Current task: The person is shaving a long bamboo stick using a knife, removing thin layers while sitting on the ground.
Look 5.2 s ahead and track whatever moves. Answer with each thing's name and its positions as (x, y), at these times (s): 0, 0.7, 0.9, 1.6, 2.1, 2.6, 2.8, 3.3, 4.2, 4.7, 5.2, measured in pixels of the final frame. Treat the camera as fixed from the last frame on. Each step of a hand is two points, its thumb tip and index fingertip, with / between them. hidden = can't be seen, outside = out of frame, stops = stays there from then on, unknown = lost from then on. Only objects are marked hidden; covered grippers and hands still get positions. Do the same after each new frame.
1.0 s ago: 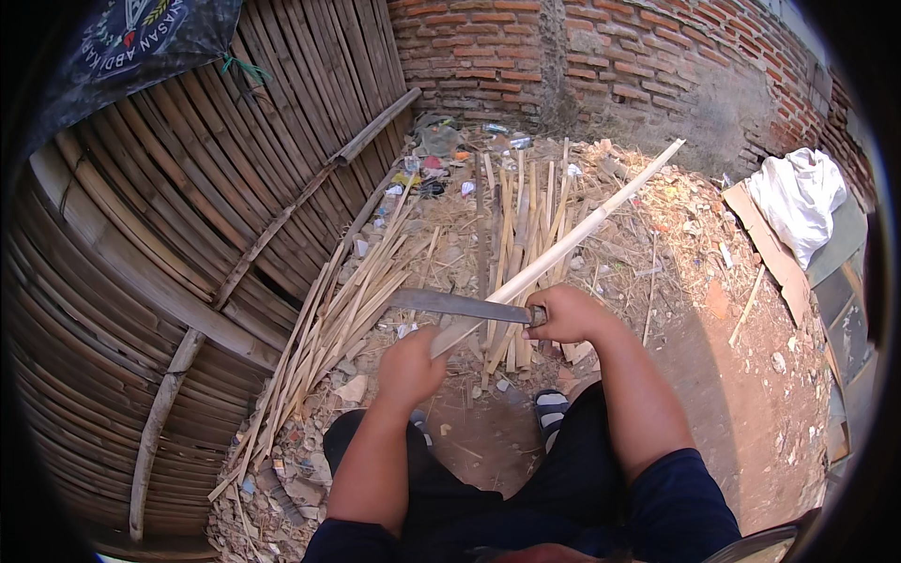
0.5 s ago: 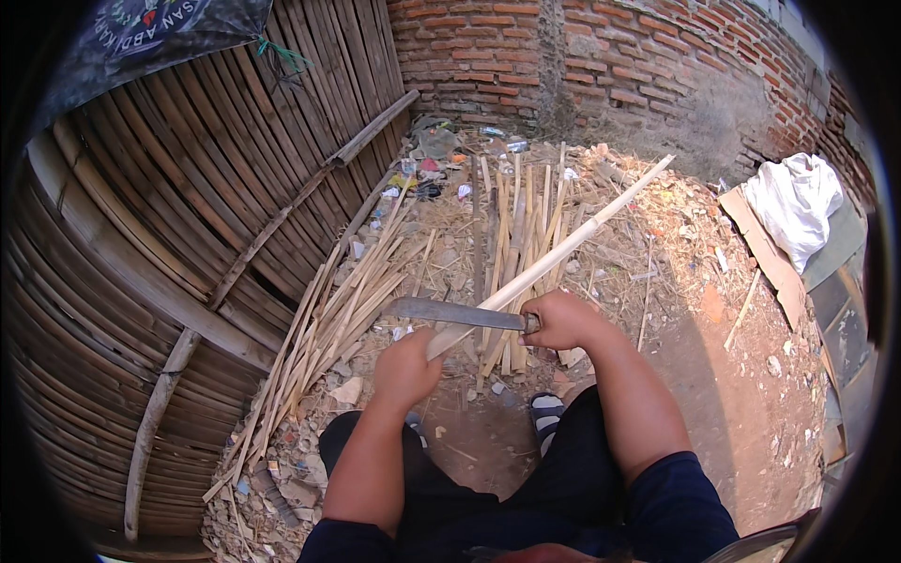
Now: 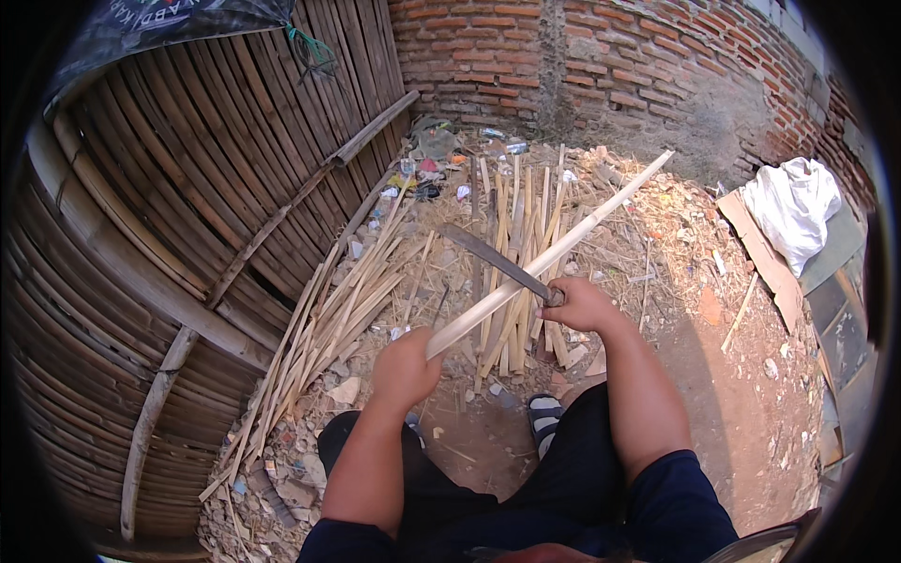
long steel knife: (500, 262) (471, 297) (463, 305) (503, 252) (456, 320) (468, 300) (461, 297) (451, 316) (473, 281) (455, 308) (507, 253)
right hand: (539, 317)/(546, 299) (531, 335)/(539, 315) (525, 341)/(532, 323) (542, 310)/(550, 295) (526, 342)/(535, 322) (530, 334)/(536, 313) (522, 333)/(529, 313) (520, 341)/(526, 321) (526, 325)/(532, 307) (519, 337)/(523, 314) (540, 309)/(550, 294)

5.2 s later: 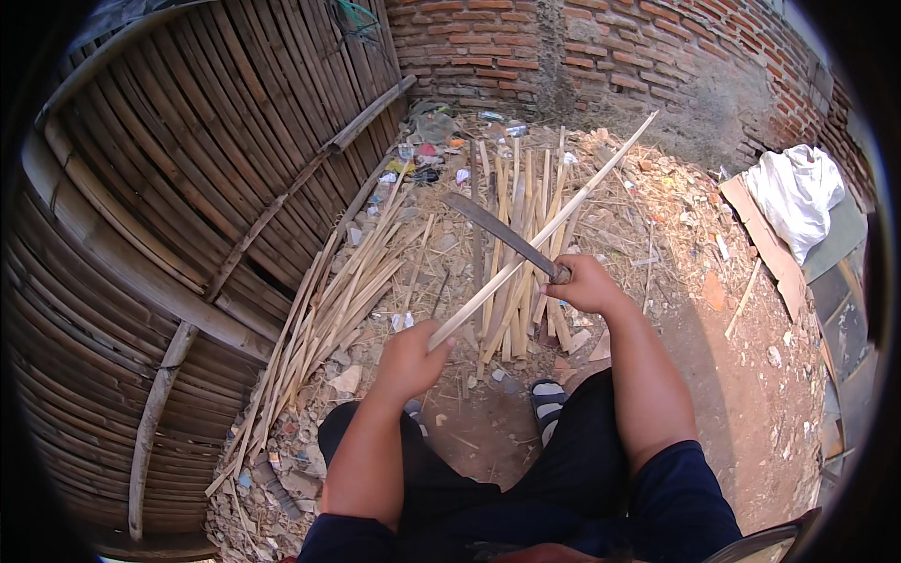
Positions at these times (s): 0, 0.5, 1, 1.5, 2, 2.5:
long pale bamboo stick: (545, 232) (550, 236) (550, 247) (551, 252) stops
long steel knife: (508, 236) (479, 263) (481, 263) (476, 268) stops
right hand: (543, 294)/(553, 278) (529, 312)/(536, 293) stops

